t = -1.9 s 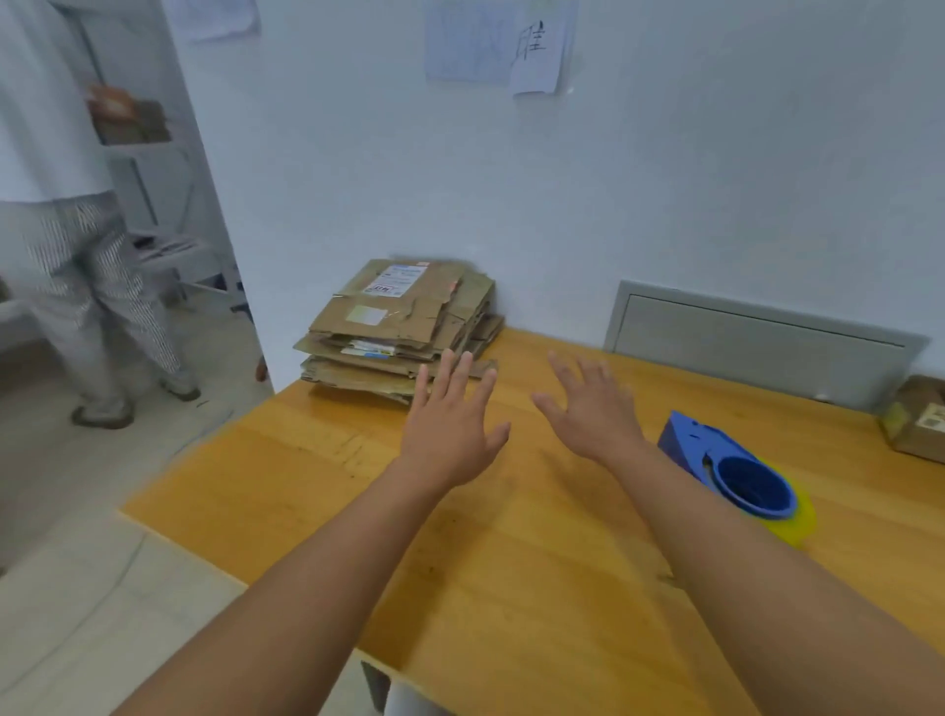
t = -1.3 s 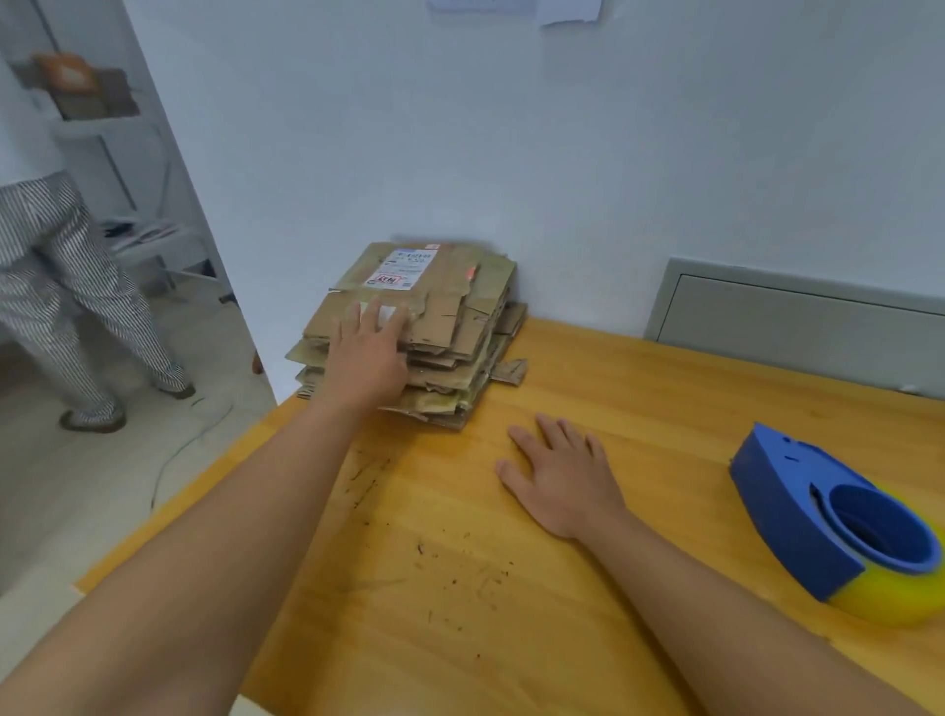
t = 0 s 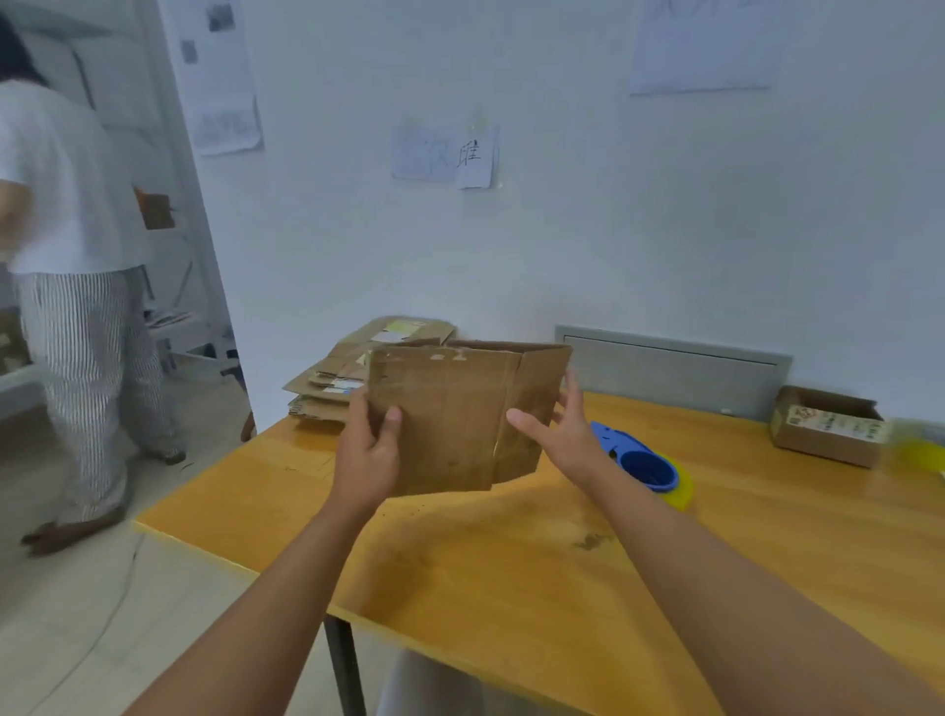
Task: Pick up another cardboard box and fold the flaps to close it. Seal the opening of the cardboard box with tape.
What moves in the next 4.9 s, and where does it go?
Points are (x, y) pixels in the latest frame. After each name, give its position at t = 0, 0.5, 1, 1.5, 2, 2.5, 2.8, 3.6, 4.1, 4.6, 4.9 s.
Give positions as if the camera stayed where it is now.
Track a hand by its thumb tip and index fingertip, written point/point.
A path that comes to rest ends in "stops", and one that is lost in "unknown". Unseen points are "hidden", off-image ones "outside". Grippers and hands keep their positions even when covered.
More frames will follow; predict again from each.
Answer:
brown cardboard box: (461, 416) (483, 445) (479, 455) (476, 456) (477, 461) (480, 469) (481, 465) (523, 441) (519, 451) stops
blue tape dispenser with yellow tape roll: (644, 466) (644, 466) (644, 466) (644, 466) (644, 466) (644, 466) (644, 466) (637, 400) (552, 328) (539, 348) (531, 346)
left hand: (396, 407)/(396, 390) (440, 430)/(414, 401) (428, 422)/(431, 413) (428, 410)/(405, 353) (447, 414)/(448, 400) (468, 438)/(448, 401) (471, 440)/(449, 400) (508, 419)/(487, 378) (509, 426)/(487, 388) (488, 399)/(484, 384) (490, 401)/(486, 382)
right hand: (505, 411)/(565, 368) (499, 453)/(537, 403) (507, 436)/(518, 405) (526, 418)/(560, 373) (518, 426)/(521, 401) (517, 440)/(526, 408) (519, 435)/(526, 402) (648, 402)/(642, 374) (548, 331)/(568, 290) (558, 317)/(549, 297) (537, 320)/(536, 295)

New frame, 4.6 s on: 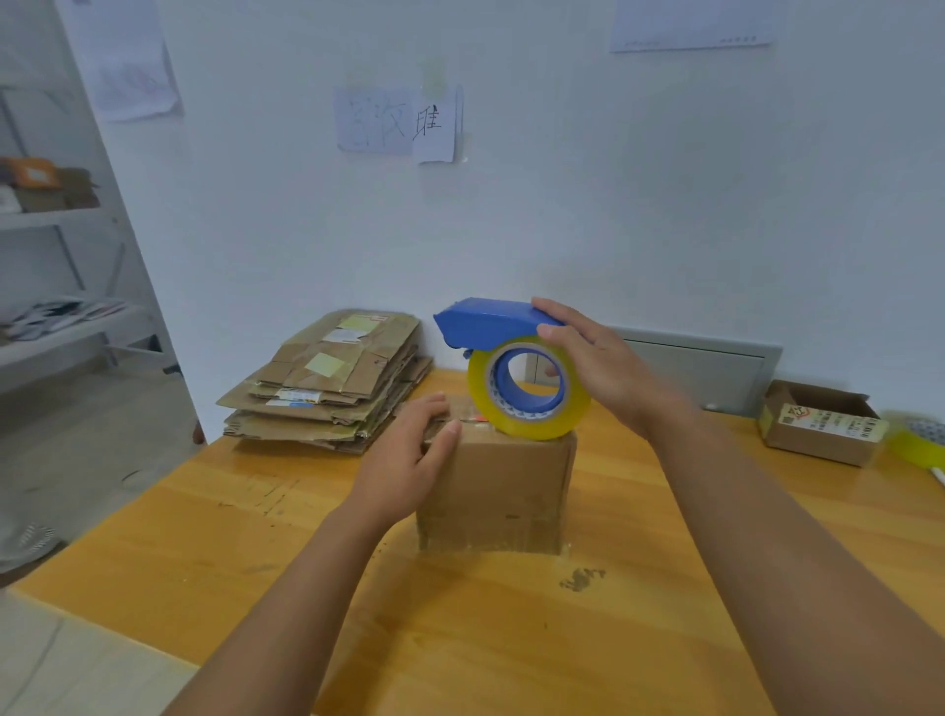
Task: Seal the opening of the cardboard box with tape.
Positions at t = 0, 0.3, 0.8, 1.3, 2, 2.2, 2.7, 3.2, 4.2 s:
left hand: (456, 424)/(452, 400) (458, 425)/(454, 398) (471, 435)/(473, 402) (431, 337)/(454, 361) (411, 358)/(414, 361) (387, 364)/(390, 370) (401, 425)/(400, 430) (403, 417)/(393, 410) (484, 430)/(468, 392)
right hand: (538, 323)/(526, 298) (513, 328)/(511, 297) (530, 320)/(529, 291) (527, 326)/(521, 296) (510, 314)/(503, 284) (507, 320)/(496, 290) (502, 330)/(490, 308) (501, 330)/(490, 308) (517, 322)/(513, 308)

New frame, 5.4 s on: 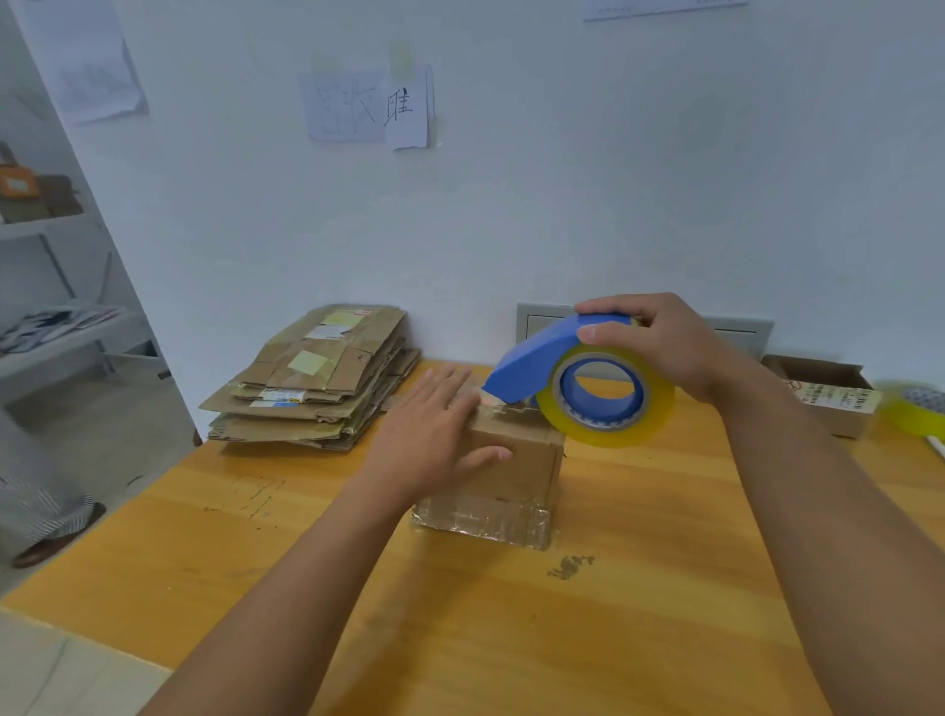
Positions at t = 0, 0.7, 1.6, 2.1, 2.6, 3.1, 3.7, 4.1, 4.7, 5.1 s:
brown cardboard box: (495, 472) (483, 457) (498, 439) (499, 437) (498, 428) (510, 427) (513, 428) (520, 429) (546, 447) (543, 450)
blue tape dispenser with yellow tape roll: (589, 376) (645, 399) (645, 441) (639, 458) (630, 451) (644, 433) (680, 436) (670, 406) (625, 404) (599, 386)
left hand: (510, 453)/(478, 397) (477, 433)/(479, 390) (535, 431)/(539, 384) (537, 429)/(541, 381) (529, 447)/(540, 398) (545, 430)/(554, 392) (568, 424)/(555, 401) (559, 409)/(552, 417) (542, 442)/(554, 432) (542, 446)/(551, 436)
right hand: (582, 329)/(572, 309) (652, 358)/(640, 330) (671, 420)/(662, 382) (656, 442)/(654, 400) (622, 410)/(620, 385) (634, 390)/(628, 376) (670, 390)/(684, 373) (681, 359)/(699, 343) (646, 363)/(654, 338) (626, 358)/(632, 327)

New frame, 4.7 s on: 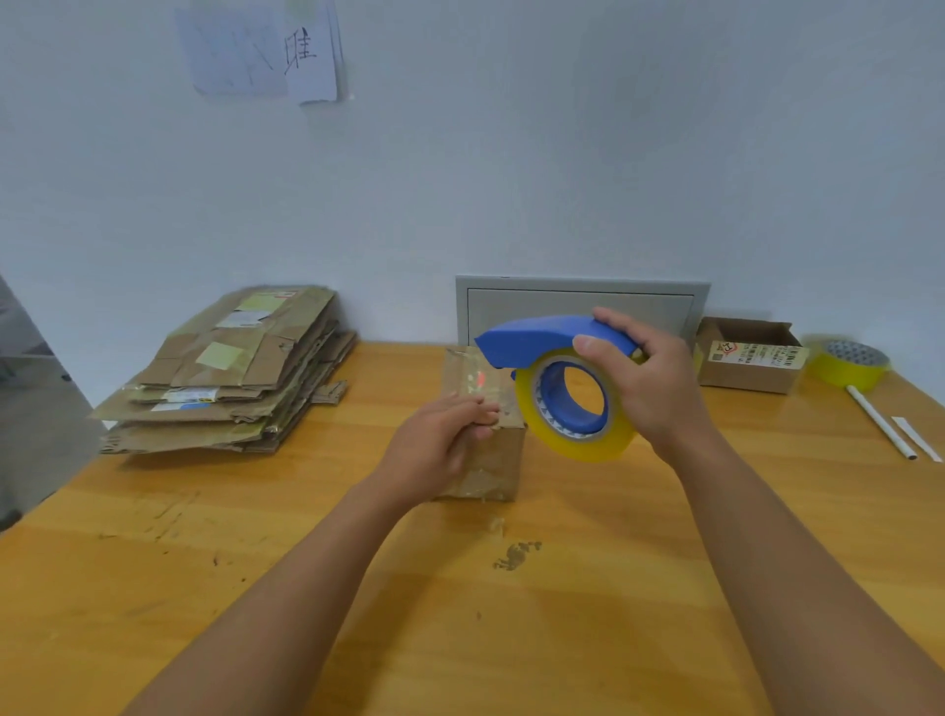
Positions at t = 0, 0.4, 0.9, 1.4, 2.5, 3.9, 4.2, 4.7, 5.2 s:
brown cardboard box: (486, 431) (483, 434) (475, 441) (475, 441) (475, 441) (479, 430) (470, 416) (470, 411) (475, 405)
blue tape dispenser with yellow tape roll: (564, 381) (535, 364) (525, 367) (528, 370) (601, 389) (585, 436) (551, 431) (582, 434) (597, 425)
left hand: (481, 427)/(494, 414) (481, 432)/(490, 419) (446, 354)/(467, 358) (439, 386)/(449, 378) (432, 375)/(438, 379) (475, 455)/(476, 420) (453, 437)/(458, 406) (477, 444)/(460, 417) (469, 446)/(467, 414)
right hand: (583, 336)/(591, 308) (562, 332)/(567, 298) (559, 338)/(543, 299) (553, 339)/(543, 299) (632, 355)/(610, 316) (612, 401)/(591, 369) (568, 402)/(563, 365) (599, 413)/(590, 370) (574, 380)/(561, 367)

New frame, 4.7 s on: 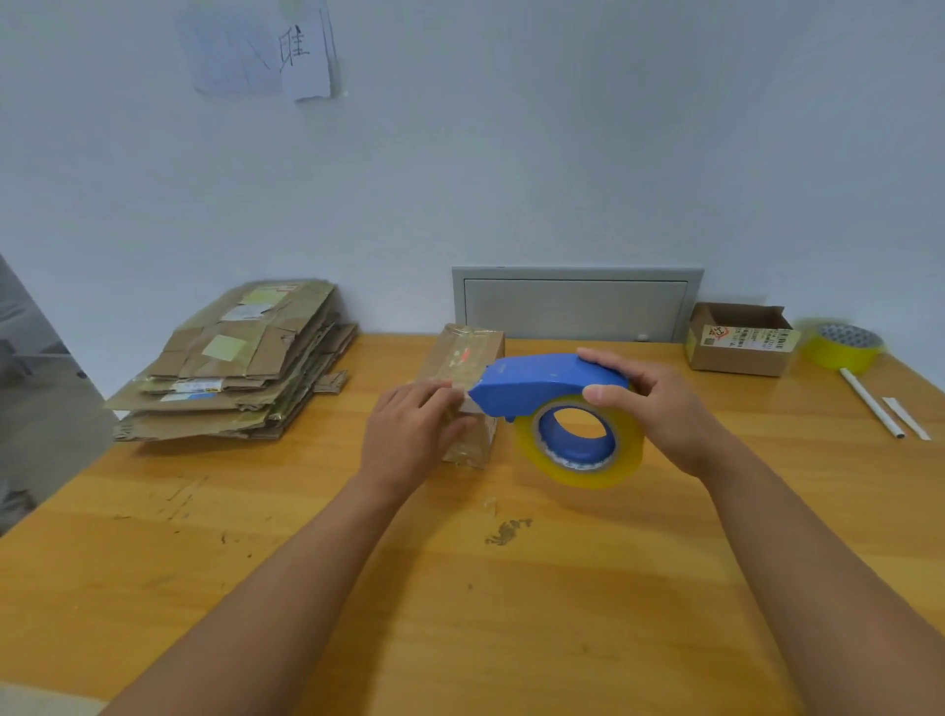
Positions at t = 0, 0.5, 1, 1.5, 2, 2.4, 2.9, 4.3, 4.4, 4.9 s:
brown cardboard box: (462, 396) (467, 390) (467, 392) (467, 389) (453, 396) (454, 398) (446, 399) (444, 420) stops
blue tape dispenser with yellow tape roll: (565, 413) (581, 406) (576, 403) (592, 379) (544, 342) (551, 338) (529, 343) (456, 339) stops
left hand: (469, 427)/(453, 401) (461, 429)/(459, 399) (484, 378)/(457, 408) (489, 394)/(463, 398) (485, 409)/(456, 406) (480, 389)/(460, 402) (480, 411)/(459, 406) (425, 417)/(402, 384) (420, 415)/(398, 390) (407, 417)/(405, 423)
right hand: (581, 393)/(573, 353) (559, 362)/(547, 351) (541, 352)/(541, 359) (588, 333)/(597, 308) (556, 302)/(573, 280) (572, 296)/(587, 272) (545, 304)/(565, 278) (460, 307)/(481, 287) stops

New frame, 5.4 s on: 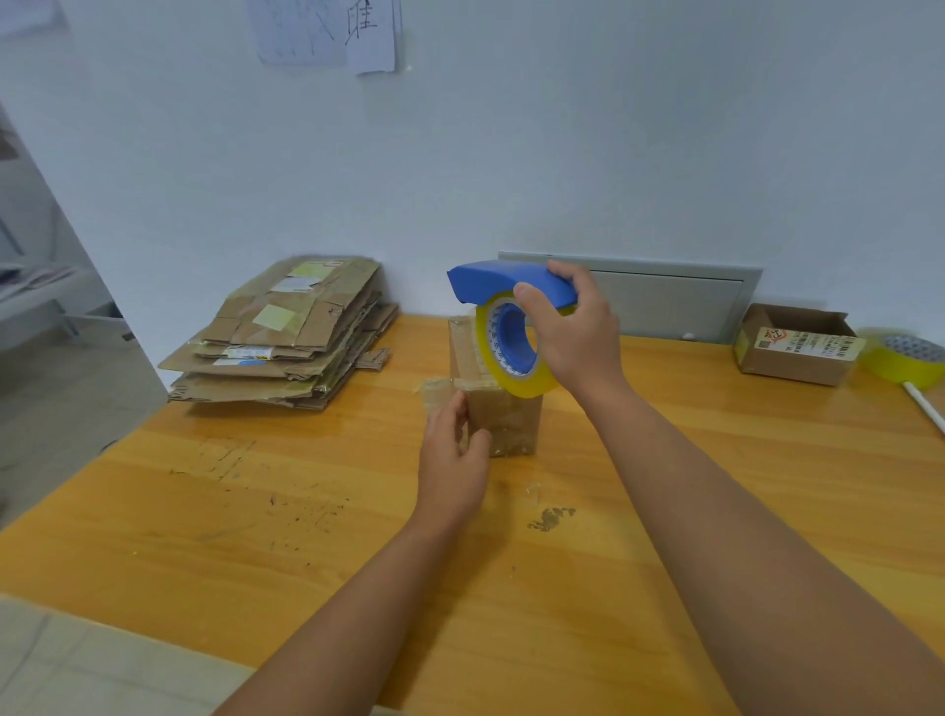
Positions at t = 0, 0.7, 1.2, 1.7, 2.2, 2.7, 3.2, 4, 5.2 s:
brown cardboard box: (493, 403) (493, 399) (500, 378) (486, 377) (524, 391) (538, 411) (543, 417) stops
blue tape dispenser with yellow tape roll: (514, 322) (515, 323) (627, 302) (628, 295) (628, 324) (601, 352) (624, 363) (631, 378) (673, 397)
left hand: (480, 428)/(463, 387) (475, 388)/(451, 365) (552, 377)/(494, 348) (551, 390)/(499, 354) (534, 405)/(519, 379) (503, 411)/(528, 373) (524, 417)/(533, 376) (539, 347)/(544, 366) (478, 372)/(474, 386)
right hand: (523, 286)/(545, 268) (526, 283)/(547, 266) (656, 274)/(677, 264) (664, 260)/(683, 247) (666, 284)/(675, 265) (644, 314)/(637, 281) (672, 319)/(664, 287) (688, 342)/(665, 308) (703, 363)/(666, 323)

